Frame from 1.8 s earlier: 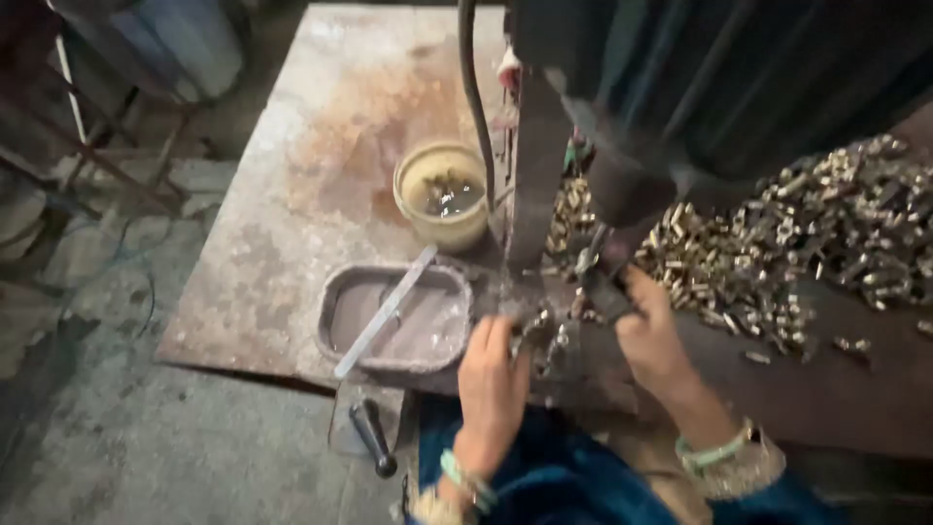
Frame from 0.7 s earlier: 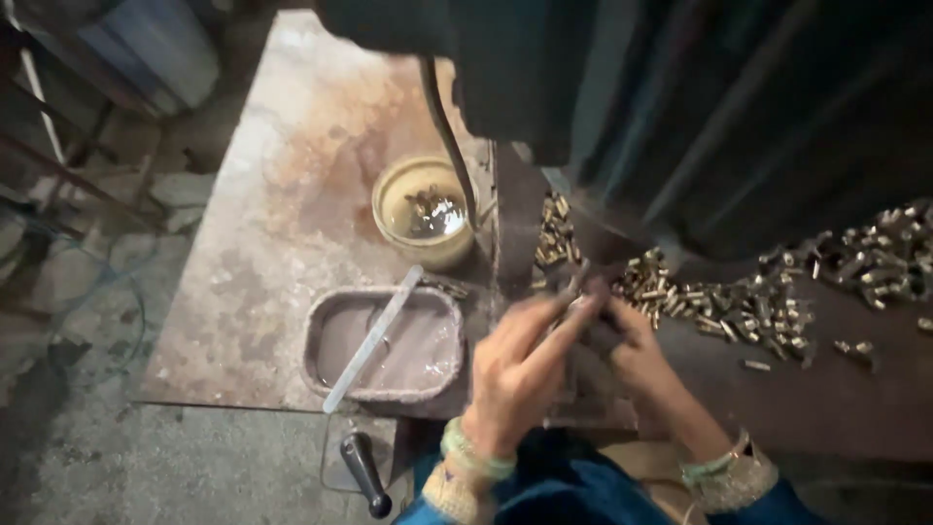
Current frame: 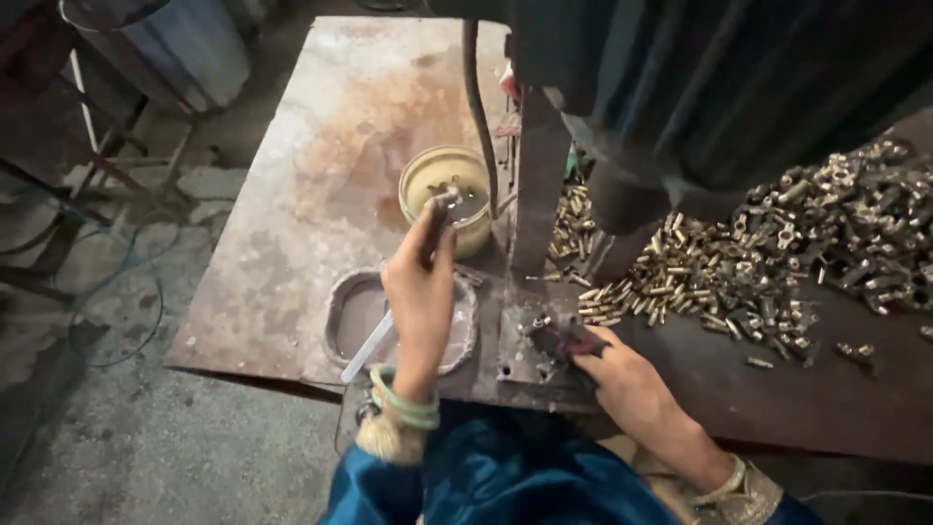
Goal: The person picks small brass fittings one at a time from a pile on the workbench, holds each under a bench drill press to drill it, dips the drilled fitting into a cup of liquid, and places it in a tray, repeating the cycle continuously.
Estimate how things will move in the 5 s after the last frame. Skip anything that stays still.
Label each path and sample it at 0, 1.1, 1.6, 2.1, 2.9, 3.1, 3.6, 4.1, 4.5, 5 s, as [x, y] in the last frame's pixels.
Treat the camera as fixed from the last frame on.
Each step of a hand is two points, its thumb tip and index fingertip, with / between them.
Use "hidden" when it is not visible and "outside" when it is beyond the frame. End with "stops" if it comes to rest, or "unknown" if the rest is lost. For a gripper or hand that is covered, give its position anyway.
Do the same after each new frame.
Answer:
dark holder tool with red cloth wrap: [566, 341] [605, 299] [596, 277] [627, 286] [610, 298] [602, 301] [614, 307] [609, 310] [608, 307] [601, 310]
brass valve fitting: hidden [579, 301] [579, 275] [601, 280] [587, 284] [574, 283] [592, 283] [588, 284] [589, 281] [586, 288]
brass valve fitting: hidden hidden [795, 280] [616, 384] [546, 358] stops
left hand: [455, 237]/[438, 206] [697, 385]/[703, 351] [769, 295]/[769, 270] [607, 396]/[607, 365] [662, 385]/[670, 374] [587, 435]/[578, 430] [458, 355]/[460, 345] [518, 394]/[512, 383] [533, 381]/[531, 369] [531, 352]/[520, 328]
right hand: [604, 379]/[575, 355] [598, 339]/[616, 306] [603, 335]/[600, 281] [603, 304]/[581, 283] [608, 328]/[584, 281] [613, 332]/[603, 287] [608, 325]/[597, 302] [619, 339]/[623, 296] [616, 331]/[613, 294] [601, 327]/[575, 302]

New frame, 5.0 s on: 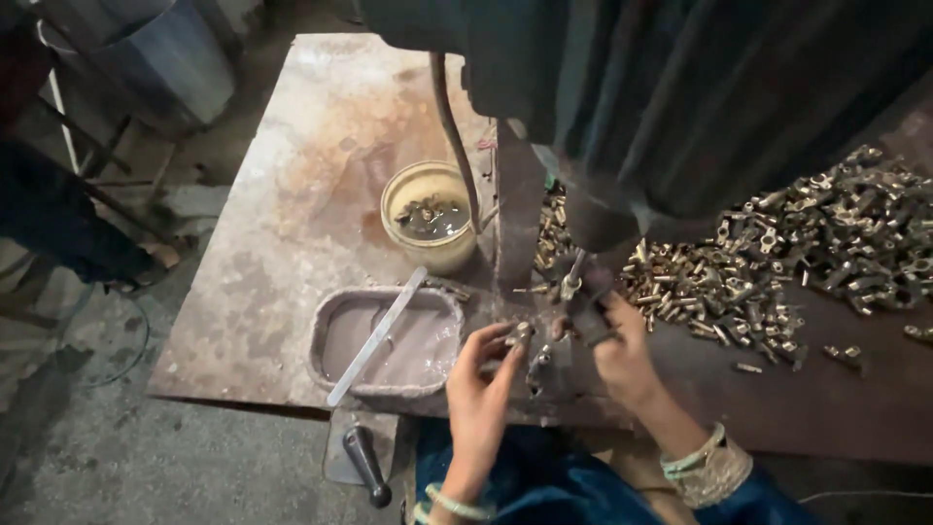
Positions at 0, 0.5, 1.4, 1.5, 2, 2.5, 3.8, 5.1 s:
dark holder tool with red cloth wrap: [586, 308] [591, 312] [555, 341] [551, 351] [593, 302] [578, 301] [588, 294] [587, 309]
brass valve fitting: [570, 286] [572, 286] [462, 244] hidden hidden hidden hidden hidden
brass valve fitting: [542, 354] [542, 354] [542, 354] [542, 354] [581, 272] [550, 298] [567, 279] [566, 281]
left hand: [518, 352]/[507, 329] [515, 360]/[503, 331] [455, 280]/[444, 248] [454, 274]/[443, 241] [577, 295]/[570, 269] [684, 349]/[695, 320] [745, 383]/[759, 368] [485, 404]/[485, 388]
right hand: [587, 324]/[560, 300] [584, 324]/[559, 301] [588, 390]/[560, 358] [585, 387]/[556, 353] [586, 322]/[574, 282] [581, 324]/[584, 295] [590, 333]/[595, 287] [589, 329]/[565, 299]

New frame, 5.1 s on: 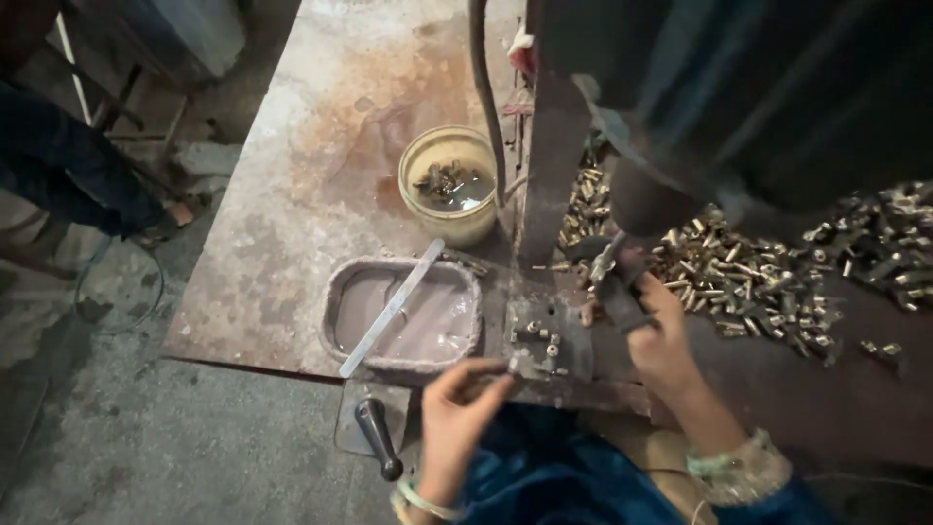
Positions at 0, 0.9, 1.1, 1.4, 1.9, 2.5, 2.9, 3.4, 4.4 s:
dark holder tool with red cloth wrap: [621, 295] [622, 293] [623, 298] [622, 304] [592, 327] [583, 332] [626, 288] [599, 289] [628, 273]
brass valve fitting: [602, 264] [598, 266] [599, 270] [598, 279] [566, 319] hidden hidden hidden hidden
brass valve fitting: [553, 349] [553, 349] [553, 349] [553, 349] [553, 349] [553, 349] [621, 263] [582, 281] [614, 273]
left hand: [508, 387]/[507, 369] [528, 359]/[541, 328] [534, 359]/[520, 325] [534, 359]/[519, 326] [527, 331]/[537, 305] [517, 298]/[518, 276] [612, 291]/[606, 260] [712, 348]/[737, 309] [602, 400]/[636, 367]
right hand: [622, 316]/[598, 283] [625, 320]/[598, 281] [619, 312]/[594, 284] [617, 311]/[590, 291] [594, 362]/[587, 321] [615, 374]/[586, 325] [621, 299]/[615, 270] [607, 316]/[616, 278] [621, 299]/[593, 264]

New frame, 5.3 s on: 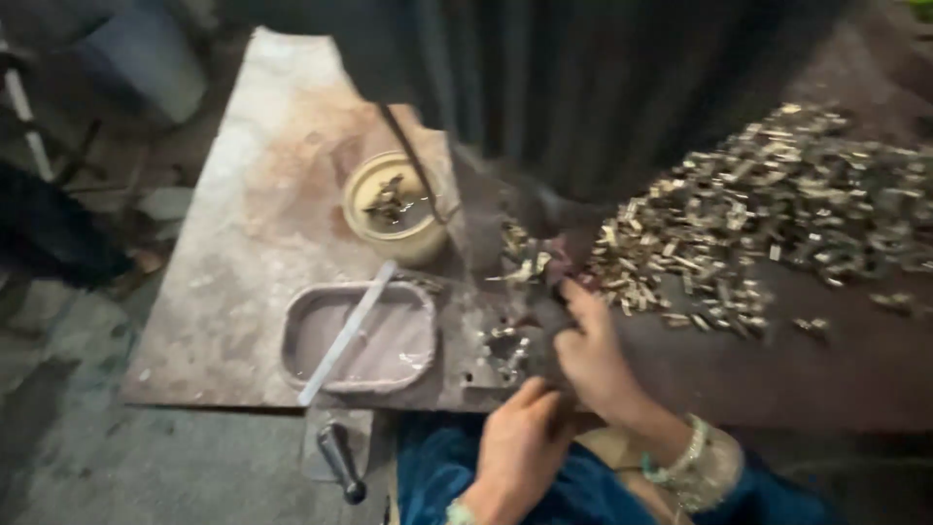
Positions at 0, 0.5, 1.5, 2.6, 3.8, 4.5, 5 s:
dark holder tool with red cloth wrap: [548, 298] [560, 280] [557, 287] [549, 284] [537, 325] [554, 296] [533, 279]
brass valve fitting: [515, 357] [515, 357] [515, 357] [515, 357] [515, 357] [513, 306] [511, 272]
left hand: [572, 422]/[568, 408] [410, 353]/[406, 346] [477, 369]/[471, 359] [479, 355]/[469, 327] [428, 304]/[430, 273] [562, 388]/[563, 373] [635, 306]/[646, 281]
right hand: [560, 322]/[546, 282] [572, 317]/[556, 269] [555, 300]/[540, 269] [559, 314]/[530, 276] [569, 355]/[547, 307] [550, 314]/[545, 287] [546, 328]/[540, 283]

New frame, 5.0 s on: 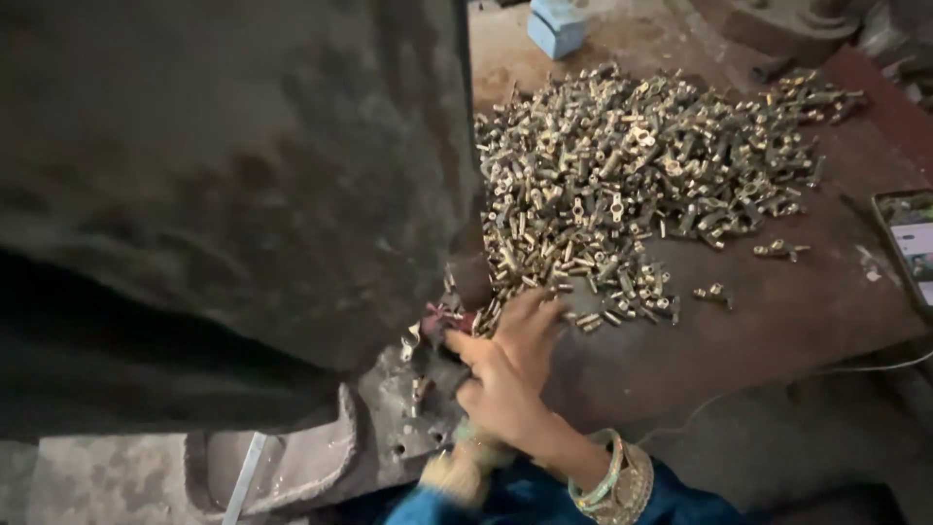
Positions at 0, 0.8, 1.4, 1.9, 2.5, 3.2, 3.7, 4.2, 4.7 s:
dark holder tool with red cloth wrap: [442, 335] [443, 332] [465, 335] [439, 352] [453, 332] [437, 358] [456, 351] [437, 410] [450, 344]
brass valve fitting: [411, 343] [406, 323] [415, 337] [365, 363] [402, 340] [377, 362] [385, 372] [205, 318] hidden
brass valve fitting: hidden [424, 411] [424, 411] [424, 411] [424, 411] [424, 411] [424, 411] [424, 411] [424, 326]
left hand: [547, 331]/[551, 303] [556, 343]/[553, 330] [301, 472]/[297, 458] [317, 476]/[315, 460] [396, 462]/[387, 458] [357, 447]/[339, 415] [360, 397]/[358, 381] [260, 374]/[238, 347] [398, 378]/[369, 351]
right hand: [467, 382]/[450, 337] [463, 356]/[456, 315] [476, 349]/[469, 329] [452, 380]/[415, 344] [473, 361]/[461, 315] [432, 366]/[409, 347] [478, 413]/[448, 376] [477, 427]/[421, 410] [447, 356]/[430, 334]

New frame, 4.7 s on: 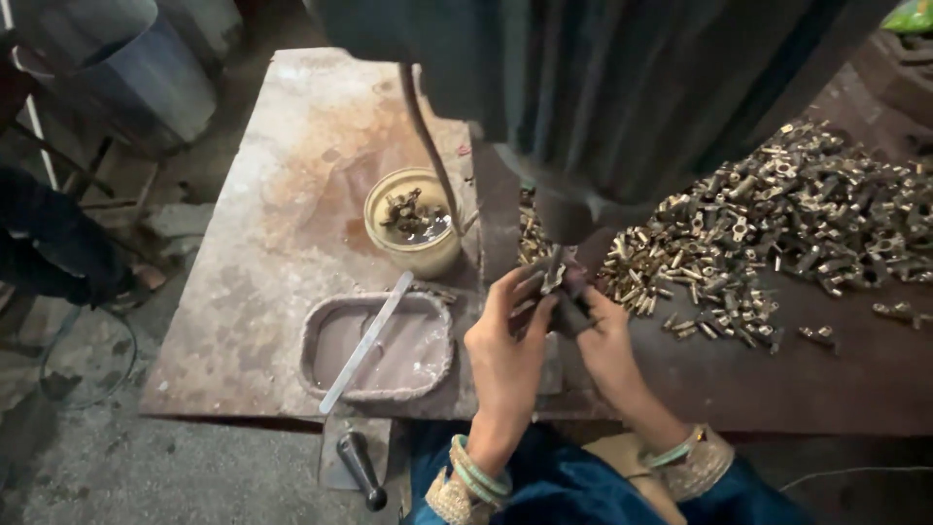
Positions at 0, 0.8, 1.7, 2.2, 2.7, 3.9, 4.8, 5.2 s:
dark holder tool with red cloth wrap: [570, 302] [564, 314] [577, 287] [573, 287] [568, 303] [560, 304] [572, 306] [553, 347]
brass valve fitting: [553, 279] hidden [540, 282] [541, 277] [551, 279] [544, 279] [544, 266] [526, 332]
brass valve fitting: hidden hidden [553, 377] [531, 370] [531, 370] [531, 370] hidden hidden
left hand: [548, 303]/[528, 273] [675, 318]/[676, 301] [560, 394]/[553, 377] [595, 343]/[595, 344] [418, 367]/[422, 354] [499, 396]/[493, 382] [487, 297]/[474, 276] [513, 343]/[502, 318]
right hand: [565, 312]/[553, 288] [559, 344]/[539, 313] [570, 299]/[555, 266] [573, 304]/[548, 266] [577, 333]/[572, 306] [556, 314]/[535, 294] [558, 309]/[547, 288] [580, 368]/[553, 338]

